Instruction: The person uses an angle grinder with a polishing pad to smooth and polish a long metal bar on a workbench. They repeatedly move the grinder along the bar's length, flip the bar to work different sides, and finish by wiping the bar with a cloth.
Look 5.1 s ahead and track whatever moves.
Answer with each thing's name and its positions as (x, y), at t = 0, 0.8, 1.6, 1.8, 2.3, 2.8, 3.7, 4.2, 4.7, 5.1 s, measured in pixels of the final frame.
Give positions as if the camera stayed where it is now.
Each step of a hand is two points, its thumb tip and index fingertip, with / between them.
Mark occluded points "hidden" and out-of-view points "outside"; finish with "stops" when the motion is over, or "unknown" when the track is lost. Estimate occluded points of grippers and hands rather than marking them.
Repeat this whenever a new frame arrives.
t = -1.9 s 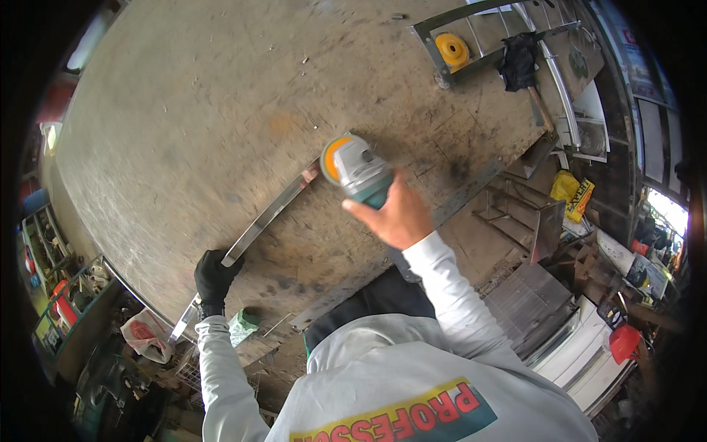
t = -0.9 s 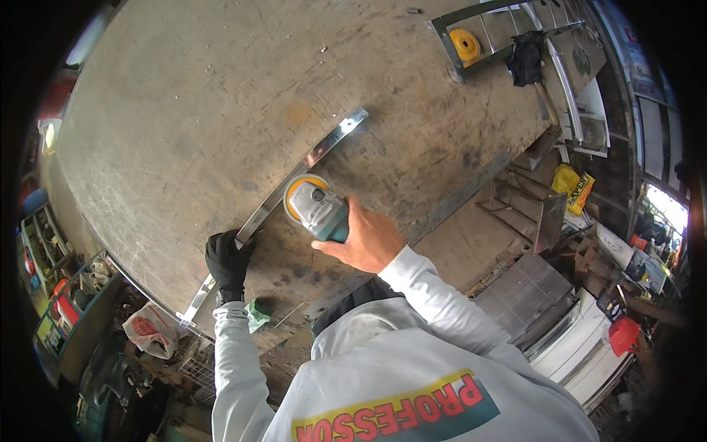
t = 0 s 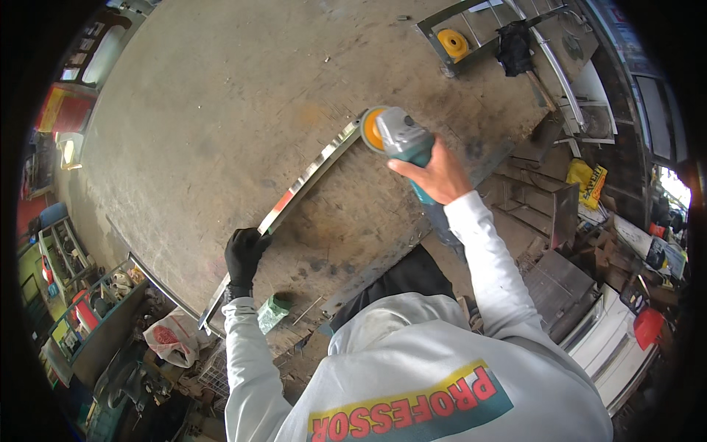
teal angle grinder with polishing pad: (413, 152) (349, 182) (441, 196) (486, 234) (538, 193) (468, 128) (588, 359) stops
long shiny metal bar: (278, 209) (278, 212) (270, 207) (265, 209) (259, 195) (259, 195) (259, 195) (77, 245) (99, 193) hidden
black and white cloth: (514, 48) (514, 48) (514, 48) (514, 48) (514, 48) (512, 48) (551, 130) hidden hidden (62, 234)
left hand: (268, 239)/(256, 235) (267, 235)/(255, 228) (269, 222)/(257, 215) (267, 221)/(252, 210) (469, 219)/(460, 193) (429, 186)/(408, 168) (322, 118)/(304, 111) unknown
right hand: (390, 171)/(417, 147) (337, 207)/(364, 173) (416, 188)/(431, 156) (472, 220)/(480, 191) (495, 148)/(456, 127) (498, 49)/(515, 40) (565, 118)/(550, 104) unknown

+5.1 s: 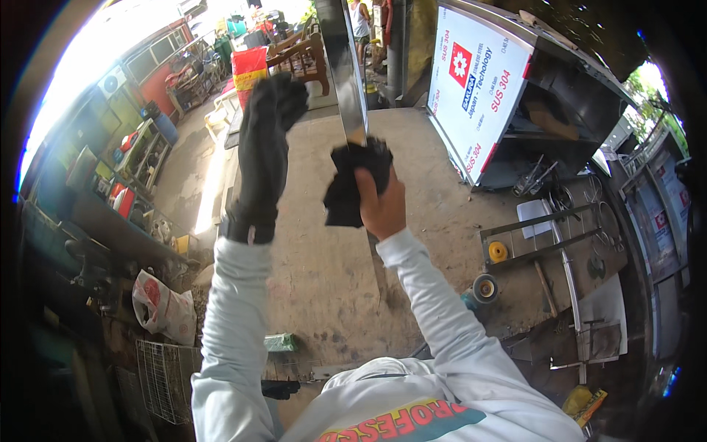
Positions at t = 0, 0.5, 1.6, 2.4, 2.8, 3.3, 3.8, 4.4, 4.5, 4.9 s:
long shiny metal bar: (355, 122) (363, 142) (409, 141) (432, 164) (422, 144) (218, 237) (173, 302) (374, 175) (388, 142) (396, 209)
black and white cloth: (356, 182) (381, 285) (404, 214) (396, 55) (413, 211) (376, 290) (377, 334) (358, 270) (372, 239) (380, 85)
left hand: (265, 96)/(287, 79) outside outside outside (475, 75)/(466, 83) (259, 224)/(266, 236) (114, 352)/(137, 363) (319, 266)/(328, 192) (347, 273)/(348, 204) (410, 255)/(410, 246)
right hand: (355, 170)/(364, 159) (370, 275)/(381, 261) (386, 208)/(402, 199) outside (403, 202)/(419, 191) (364, 296)/(375, 278) (366, 333)/(365, 316) (336, 243)/(349, 204) (344, 210)/(359, 167) outside

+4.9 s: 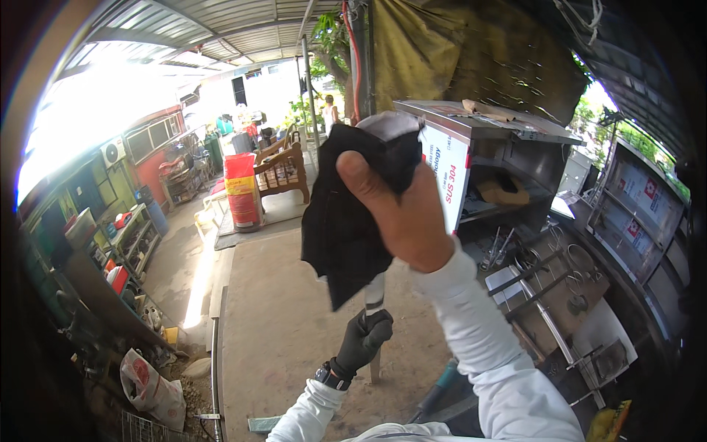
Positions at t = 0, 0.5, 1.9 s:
long shiny metal bar: (376, 292) (374, 290) (406, 268)
black and white cloth: (353, 210) (362, 211) (404, 165)
left hand: (390, 324)/(390, 319) (385, 315)/(385, 320) (409, 318)/(406, 303)
right hand: (337, 172)/(344, 161) (358, 186)/(360, 171) (392, 137)/(385, 118)

